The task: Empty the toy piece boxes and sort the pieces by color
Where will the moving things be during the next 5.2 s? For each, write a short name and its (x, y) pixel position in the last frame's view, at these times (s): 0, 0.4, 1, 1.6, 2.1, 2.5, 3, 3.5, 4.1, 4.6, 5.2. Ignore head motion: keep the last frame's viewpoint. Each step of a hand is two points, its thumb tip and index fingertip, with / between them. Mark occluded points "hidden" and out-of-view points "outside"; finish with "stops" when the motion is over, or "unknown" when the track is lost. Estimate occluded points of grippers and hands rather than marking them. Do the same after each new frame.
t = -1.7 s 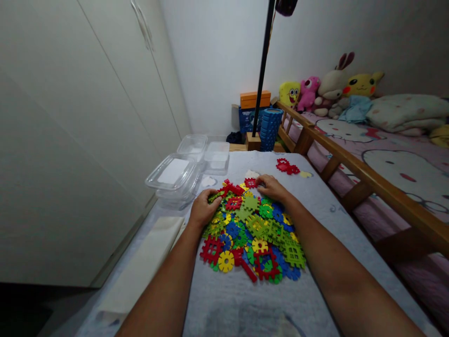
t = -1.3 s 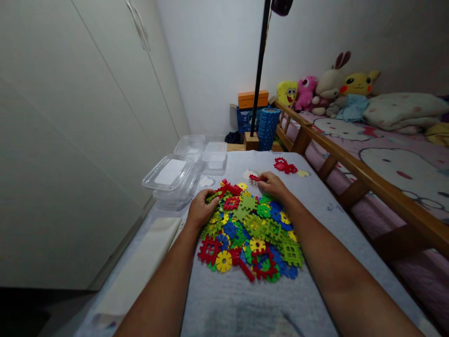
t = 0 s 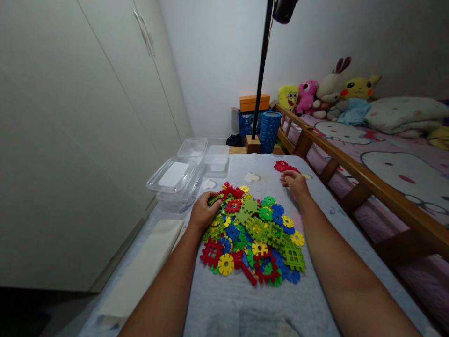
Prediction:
yellow snowflake disc: (243, 189) (243, 189) (245, 190) (251, 188) (301, 192) stops
yellow snowflake disc: hidden hidden hidden hidden hidden hidden hidden hidden (277, 207) (300, 195) (304, 195)
right hand: (283, 178)/(283, 174) (250, 195)/(246, 193) (252, 194)/(251, 195) (254, 187)/(256, 187) (305, 191)/(306, 191) (302, 196)/(302, 193) (299, 197)/(295, 192) (273, 204)/(267, 196) (277, 210)/(275, 206) (301, 192)/(303, 192) (310, 193)/(308, 189)

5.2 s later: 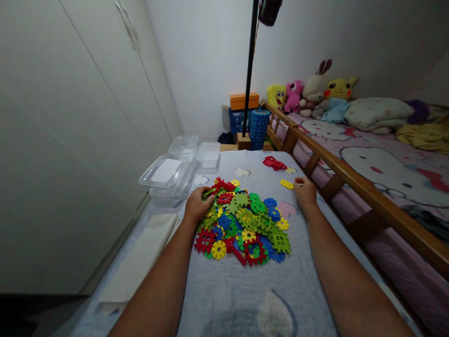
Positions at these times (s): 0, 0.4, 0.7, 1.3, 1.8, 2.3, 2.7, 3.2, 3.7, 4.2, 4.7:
pile of colorful toy pieces: (241, 223) (241, 223) (241, 223) (239, 223) (234, 223) (234, 224) (235, 224) (234, 223) (232, 223) (233, 222) (226, 218)
left hand: (213, 196)/(212, 192) (213, 196)/(212, 192) (212, 196)/(211, 192) (212, 196)/(210, 192) (211, 194)/(209, 192) (211, 196)/(209, 192) (212, 193)/(210, 191) (215, 208)/(205, 197) (218, 211)/(210, 199) (217, 213)/(210, 201) (214, 211)/(209, 201)
right hand: (295, 185)/(293, 181) (291, 189)/(287, 188) (277, 198)/(275, 195) (265, 204)/(261, 200) (251, 198)/(247, 194) (256, 199)/(251, 194) (255, 198)/(252, 197) (246, 197)/(241, 194) (243, 191)/(241, 189) (263, 207)/(261, 203) (230, 240)/(240, 213)

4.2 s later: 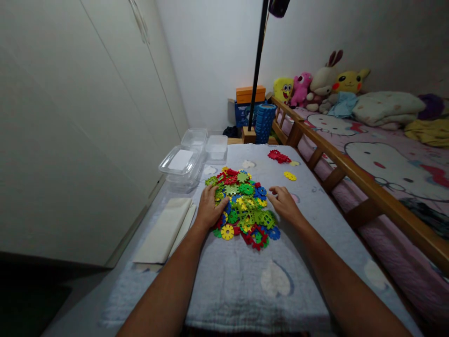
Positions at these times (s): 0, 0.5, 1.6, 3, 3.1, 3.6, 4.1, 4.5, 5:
blue snowflake disc: (261, 192) (261, 192) (264, 191) (299, 192) stops
right hand: (268, 194)/(266, 191) (238, 221)/(247, 199) (266, 195)/(264, 190) (298, 194)/(300, 190) (298, 193)/(300, 187) (262, 189)/(259, 180) (263, 184)/(260, 181) (247, 184)/(244, 181) (248, 187)/(247, 181)

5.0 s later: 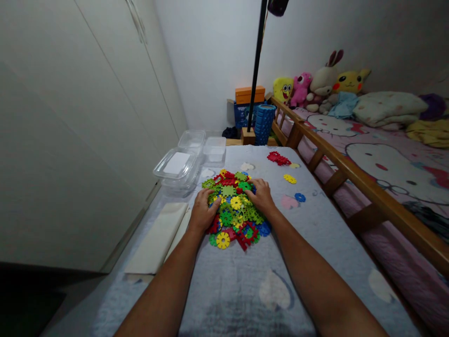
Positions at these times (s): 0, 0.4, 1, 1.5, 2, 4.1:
green snowflake disc: hidden (253, 185) (294, 204) (305, 223) (313, 230) (313, 230)
yellow snowflake disc: hidden hidden (247, 187) (247, 187) (247, 187) (297, 177)
right hand: (246, 191)/(246, 184) (256, 185)/(257, 185) (295, 201)/(293, 201) (305, 224)/(301, 220) (303, 203)/(301, 200) (298, 180)/(300, 178)

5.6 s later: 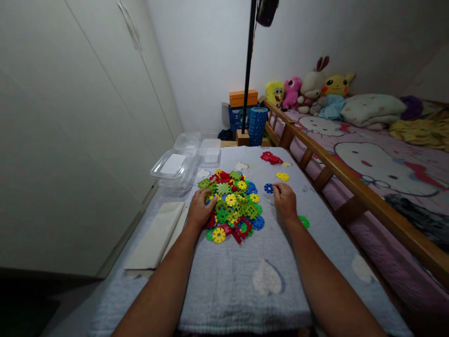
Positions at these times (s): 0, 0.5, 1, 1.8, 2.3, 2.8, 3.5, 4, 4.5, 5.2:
blue snowflake disc: (269, 188) (289, 195) stops
yellow snowflake disc: (255, 198) (255, 198) (254, 198) (264, 191) (293, 176) stops
yellow snowflake disc: (242, 185) (242, 185) (242, 185) (242, 185) (242, 185) (242, 185) (241, 187) (257, 180) (280, 175) (278, 174)
right hand: (274, 187)/(270, 189) (301, 192)/(298, 192) (257, 199)/(252, 193) (266, 189)/(269, 191) (294, 176)/(295, 174) unknown

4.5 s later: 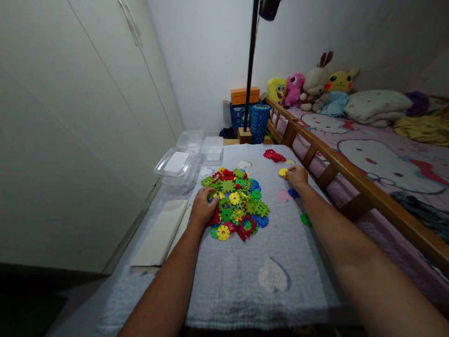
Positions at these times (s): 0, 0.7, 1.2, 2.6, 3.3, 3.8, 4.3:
lime green square toy piece: hidden hidden hidden (263, 212) (272, 193) (256, 167) (250, 157)
right hand: (287, 174)/(288, 172) (258, 196)/(256, 191) (257, 197)/(256, 193) (279, 213)/(276, 207) (278, 191)/(276, 196) (259, 169)/(262, 168) (251, 163)/(250, 161)

